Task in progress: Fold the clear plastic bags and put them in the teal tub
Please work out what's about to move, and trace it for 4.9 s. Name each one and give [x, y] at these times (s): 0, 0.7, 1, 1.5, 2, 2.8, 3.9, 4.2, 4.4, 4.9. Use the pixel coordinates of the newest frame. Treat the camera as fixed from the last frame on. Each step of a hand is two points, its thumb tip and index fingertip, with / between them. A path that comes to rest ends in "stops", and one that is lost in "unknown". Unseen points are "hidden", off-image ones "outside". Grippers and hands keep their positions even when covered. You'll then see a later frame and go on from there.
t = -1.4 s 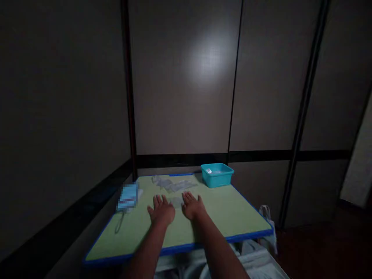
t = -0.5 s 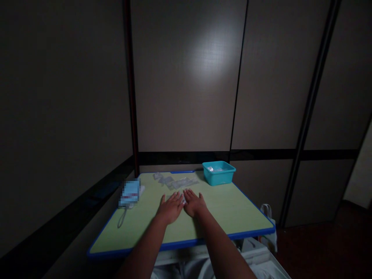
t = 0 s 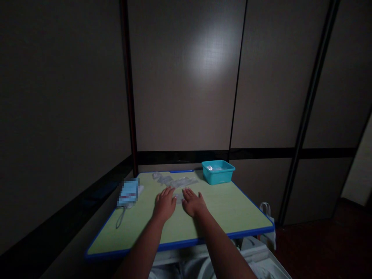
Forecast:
left hand: [174, 197]/[175, 189] [173, 193]/[171, 199] [184, 206]/[185, 198] [186, 208]/[188, 199] [186, 208]/[187, 200] [185, 207]/[187, 202] [181, 201]/[184, 198] [181, 201]/[184, 195] [181, 201]/[184, 194] [184, 206]/[182, 193]
right hand: [184, 200]/[183, 190] [209, 183]/[207, 181] [212, 182]/[205, 181] [209, 182]/[201, 182] [200, 184]/[192, 186] [197, 185]/[189, 195] [198, 187]/[197, 182] [199, 186]/[197, 182] [198, 185]/[194, 183] [192, 187]/[186, 191]

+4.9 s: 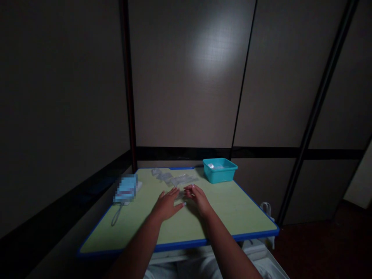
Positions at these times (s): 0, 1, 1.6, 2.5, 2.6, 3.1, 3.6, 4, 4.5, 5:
left hand: [183, 204]/[182, 191] [180, 201]/[183, 194] [181, 199]/[183, 193] [177, 201]/[182, 195] [176, 201]/[182, 195] [176, 201]/[182, 194] [184, 203]/[182, 194] [183, 204]/[182, 191] [181, 201]/[182, 193] [181, 201]/[181, 192]
right hand: [193, 186]/[186, 189] [192, 198]/[187, 196] [192, 200]/[187, 202] [192, 200]/[184, 198] [191, 202]/[182, 199] [193, 201]/[190, 201] [193, 198]/[189, 197] [197, 186]/[197, 182] [207, 182]/[203, 180] [200, 183]/[195, 183]

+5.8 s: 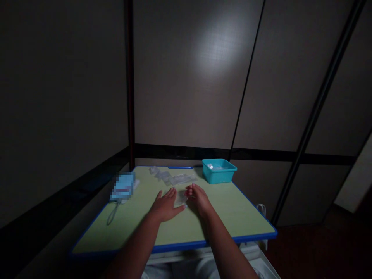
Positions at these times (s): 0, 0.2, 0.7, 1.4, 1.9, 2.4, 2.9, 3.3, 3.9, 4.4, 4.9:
clear plastic bag: [181, 198] [180, 196] [177, 192] [171, 192] [172, 193] [172, 192] [172, 194] stops
right hand: [192, 183]/[188, 188] [191, 183]/[187, 188] [180, 178]/[176, 185] [181, 183]/[179, 182] [175, 188]/[174, 190] [176, 189]/[174, 189] stops

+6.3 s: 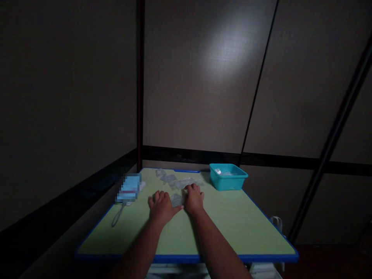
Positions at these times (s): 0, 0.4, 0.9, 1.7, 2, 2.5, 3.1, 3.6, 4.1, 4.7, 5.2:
left hand: [178, 204]/[168, 197] [163, 194]/[165, 190] [165, 190]/[166, 189] [173, 201]/[170, 200] [176, 205]/[171, 198] [175, 204]/[170, 198] [164, 191]/[164, 192] [167, 192]/[168, 193] [178, 205]/[175, 197] stops
right hand: [187, 195]/[185, 189] [177, 195]/[173, 188] [168, 209]/[167, 198] [183, 200]/[180, 196] [179, 198]/[175, 191] [180, 198]/[178, 191] [169, 208]/[167, 199] [188, 187]/[186, 180] [208, 182]/[201, 181] [204, 182]/[197, 181] [201, 182]/[194, 182]

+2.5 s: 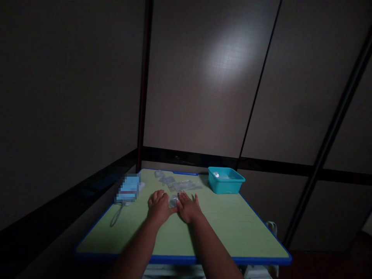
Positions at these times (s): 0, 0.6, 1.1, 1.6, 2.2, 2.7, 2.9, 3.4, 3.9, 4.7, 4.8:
left hand: [174, 206]/[169, 200] [163, 192]/[163, 194] [166, 194]/[166, 194] [177, 206]/[174, 198] [177, 207]/[175, 198] [178, 208]/[177, 199] [178, 208]/[176, 199] [181, 211]/[178, 196] [175, 204]/[178, 197] [175, 195]/[176, 198] [176, 196]/[175, 199]
right hand: [178, 200]/[177, 193] [168, 209]/[165, 200] [187, 189]/[185, 182] [206, 185]/[200, 184] [203, 185]/[196, 184] [200, 184]/[193, 184] [193, 185]/[185, 186] [184, 189]/[181, 196] [185, 188]/[182, 191] [181, 194]/[183, 196] [181, 194]/[183, 196]

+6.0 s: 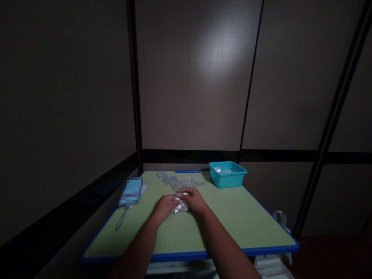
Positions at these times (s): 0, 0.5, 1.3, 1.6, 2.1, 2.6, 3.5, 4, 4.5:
clear plastic bag: [180, 204] [181, 202] [181, 203] [189, 199] [215, 166] [225, 166] [223, 167] [222, 169] [219, 170]
left hand: [181, 201]/[178, 205] [182, 203]/[179, 205] [182, 204]/[180, 206] [188, 202]/[186, 204] [211, 196]/[209, 198] [208, 196]/[208, 201] stops
right hand: [180, 196]/[179, 194] [182, 194]/[182, 196] [181, 197]/[181, 197] [189, 195]/[190, 195] [219, 169]/[222, 171] [231, 166]/[233, 167] [230, 169]/[228, 170] [232, 174]/[230, 175] [229, 178]/[227, 179]

